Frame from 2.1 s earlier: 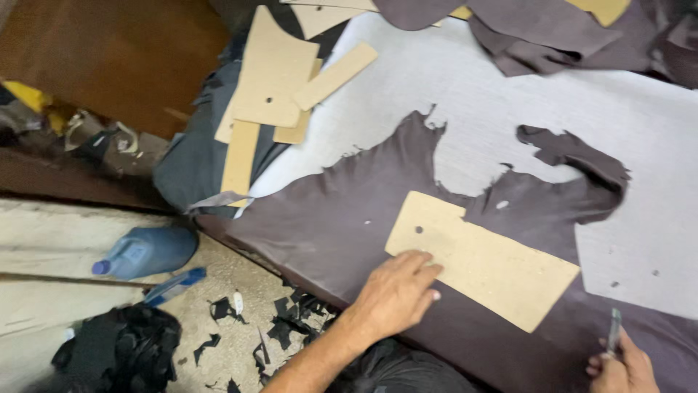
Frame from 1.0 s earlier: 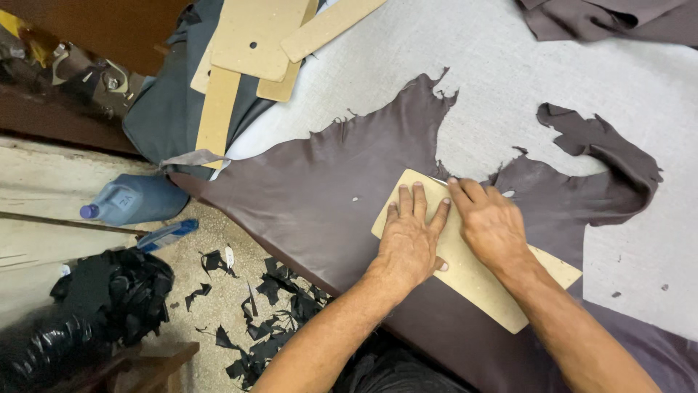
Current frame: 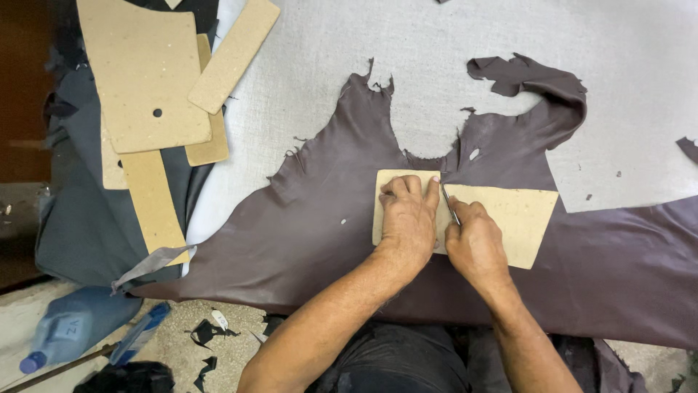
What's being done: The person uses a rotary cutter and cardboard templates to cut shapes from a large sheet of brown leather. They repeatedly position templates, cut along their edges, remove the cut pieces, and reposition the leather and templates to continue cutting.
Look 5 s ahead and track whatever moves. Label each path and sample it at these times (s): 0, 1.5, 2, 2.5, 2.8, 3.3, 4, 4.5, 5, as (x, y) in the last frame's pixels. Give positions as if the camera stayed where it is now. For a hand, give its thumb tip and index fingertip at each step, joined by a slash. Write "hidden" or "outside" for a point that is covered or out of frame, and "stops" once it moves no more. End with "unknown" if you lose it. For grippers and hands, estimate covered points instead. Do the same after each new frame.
metal cutting knife: (450, 206) (550, 228) (526, 314) (471, 288) (393, 220) (389, 233) (477, 262) (535, 282) (525, 255)
large notched cardboard template: (464, 218) (423, 226) (433, 228) (463, 232) (476, 228) (483, 230) (463, 222) (430, 219) (596, 141)
left hand: (422, 233)/(428, 174) (502, 254)/(533, 206) (514, 253)/(539, 209) (440, 196)/(447, 196) (455, 198)/(443, 174) (444, 197)/(439, 197) (409, 208)/(447, 193) (398, 227)/(437, 193) (522, 136)/(532, 129)
right hand: (456, 220)/(452, 194) (547, 236)/(555, 213) (521, 322)/(533, 298) (466, 304)/(477, 278) (391, 228)/(396, 204) (386, 243)/(388, 222) (413, 278)/(394, 248) (561, 317)/(537, 277) (521, 257)/(528, 247)

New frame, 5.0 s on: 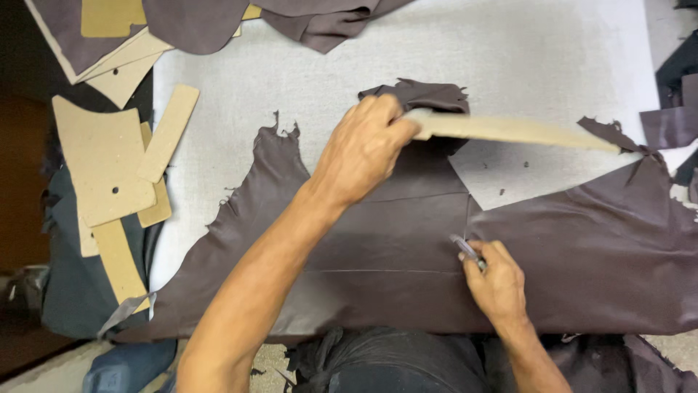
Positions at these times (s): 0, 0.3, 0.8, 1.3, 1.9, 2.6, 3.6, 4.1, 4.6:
metal cutting knife: (470, 253) (471, 215) (467, 208) (446, 242) (474, 238) (377, 181) (348, 250) (367, 298) hidden
large notched cardboard template: (513, 131) (461, 84) stops
large brown leather sheet: (409, 295) (409, 295) (378, 293) (377, 292) (377, 293) (388, 291) (364, 297) (321, 305) (388, 302)
notched brown leather panel: (393, 231) (393, 231) (378, 235) (362, 238) (373, 237) (365, 234) (388, 261) (364, 285) hidden
left hand: (397, 147)/(403, 139) (314, 169)/(317, 157) (296, 209)/(295, 194) (296, 206)/(296, 193) (325, 215)/(319, 200) (357, 209)/(353, 209) (333, 211)/(316, 172) (335, 207)/(323, 174) (313, 201)/(291, 174)
right hand: (465, 255)/(472, 244) (459, 221)/(482, 202) (460, 218)/(470, 208) (440, 252)/(450, 247) (459, 241)/(465, 232) (371, 194)/(382, 187) (346, 256)/(355, 233) (363, 311)/(369, 311) unknown

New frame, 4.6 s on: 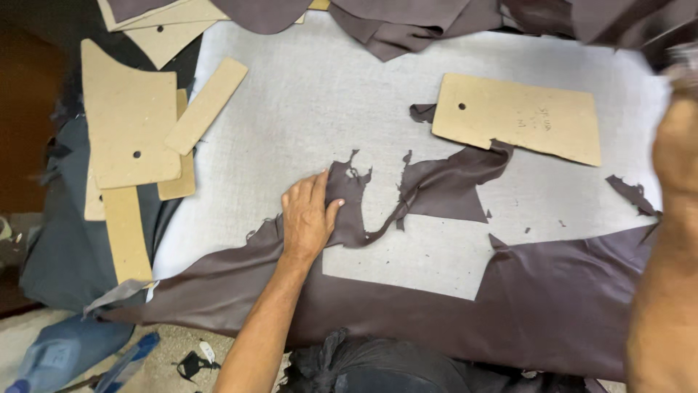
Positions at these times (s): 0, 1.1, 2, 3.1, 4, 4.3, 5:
metal cutting knife: hidden (433, 213) (391, 293) (613, 296) (478, 229) (519, 226) (514, 229)
large brown leather sheet: (409, 317) (394, 314) (365, 316) (411, 314) (400, 320) (417, 325) (420, 333)
left hand: (341, 202)/(325, 171) (255, 213)/(236, 200) (187, 229)/(162, 222) (297, 305)/(291, 295) (295, 213)/(277, 190) (357, 294)/(345, 273) (445, 321)/(465, 267)

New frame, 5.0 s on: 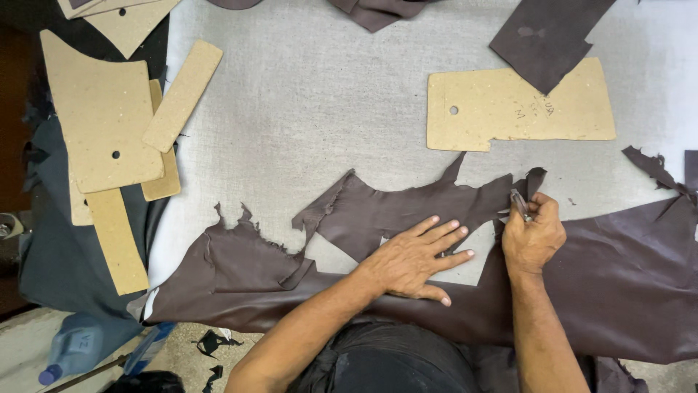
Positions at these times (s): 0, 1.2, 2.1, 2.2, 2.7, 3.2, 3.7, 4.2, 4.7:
metal cutting knife: (520, 206) (515, 273) outside outside outside (456, 279) (432, 235) (444, 257) (450, 243)
large brown leather sheet: (425, 311) (429, 306) (440, 304) (444, 304) (433, 300) (391, 304) (417, 302) stops
small rectangular cardboard template: (166, 171) (166, 171) (166, 171) (166, 171) (166, 171) (166, 171) (166, 171) (173, 142) (171, 160)
left hand: (448, 307)/(468, 250) (296, 203)/(288, 174) (290, 184)/(276, 154) (289, 185)/(274, 154) (295, 193)/(282, 162) (310, 193)/(293, 161) (258, 183)/(242, 150) (203, 138)/(162, 115) (194, 182)/(155, 171)
right hand: (517, 197)/(531, 199) (517, 280)/(527, 275) outside outside outside (460, 301)/(468, 265) (424, 242)/(428, 218) (435, 267)/(441, 225) (437, 263)/(437, 246)

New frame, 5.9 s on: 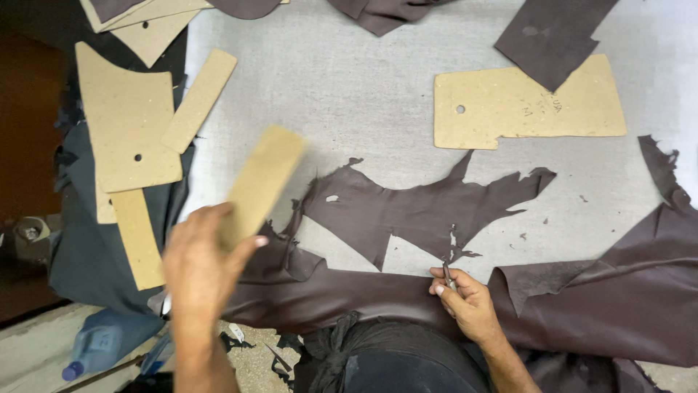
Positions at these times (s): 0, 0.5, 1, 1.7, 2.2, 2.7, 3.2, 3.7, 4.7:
metal cutting knife: (448, 277) (470, 265) (441, 197) (384, 195) (469, 205) (479, 271) (364, 232) (377, 238) (497, 195)
small rectangular cardboard template: (262, 186) (393, 212) (401, 210) (388, 212) (400, 208) (405, 208) (424, 207) (424, 209) (414, 206)
jagged brown leather offcut: hidden hidden hidden hidden hidden (505, 204) (505, 204) (505, 204) (487, 211)
left hand: (264, 243)/(231, 208) (412, 275)/(394, 220) (429, 268)/(408, 217) (423, 268)/(407, 221) (435, 237)/(439, 196) (419, 222)/(438, 198) (431, 201)/(416, 193) (411, 199)/(428, 197) (394, 222)/(396, 195)
right hand: (440, 288)/(433, 272) (471, 282)/(467, 253) (456, 207)/(444, 189) (417, 211)/(397, 187) (477, 223)/(477, 202) (480, 291)/(482, 270) (362, 231)/(364, 217) (399, 257)/(381, 238) (501, 201)/(505, 180)

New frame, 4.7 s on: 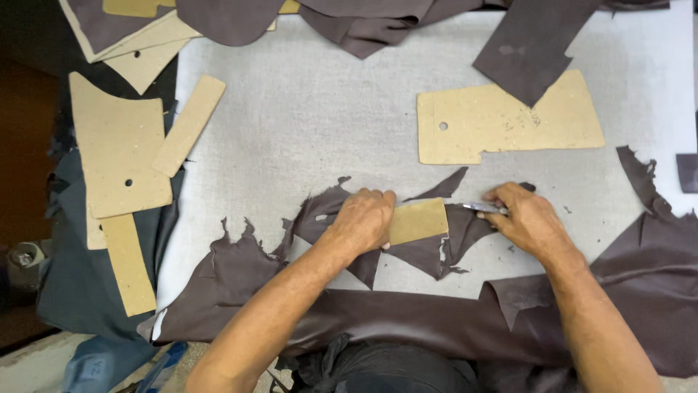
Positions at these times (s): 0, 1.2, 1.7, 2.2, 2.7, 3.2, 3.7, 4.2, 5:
metal cutting knife: (485, 207) (482, 317) (375, 139) (402, 224) (354, 185) (335, 226) (391, 239) (476, 244) (618, 254)
large brown leather sheet: (425, 322) (425, 322) (361, 312) (389, 313) (406, 310) (420, 320) (412, 316) (412, 316) (402, 305)
small rectangular cardboard template: (404, 222) (182, 146) stops
pointed brown leather scrap: hidden (327, 218) (327, 218) (363, 232) (372, 164) (372, 164) (392, 225) hidden hidden
left hand: (385, 237)/(386, 210) (267, 235)/(264, 220) (288, 265)/(272, 253) (292, 275)/(281, 272) (306, 211)/(292, 191) (300, 209)/(291, 197) (204, 211)/(211, 190) (210, 236)/(198, 200) (221, 289)/(211, 280)
right hand: (489, 213)/(493, 193) (484, 311)/(475, 305) (363, 168)/(373, 134) (392, 236)/(401, 237) (368, 201)/(359, 179) (357, 240)/(340, 223) (403, 251)/(406, 248) (437, 108)/(419, 92) (627, 264)/(621, 239)

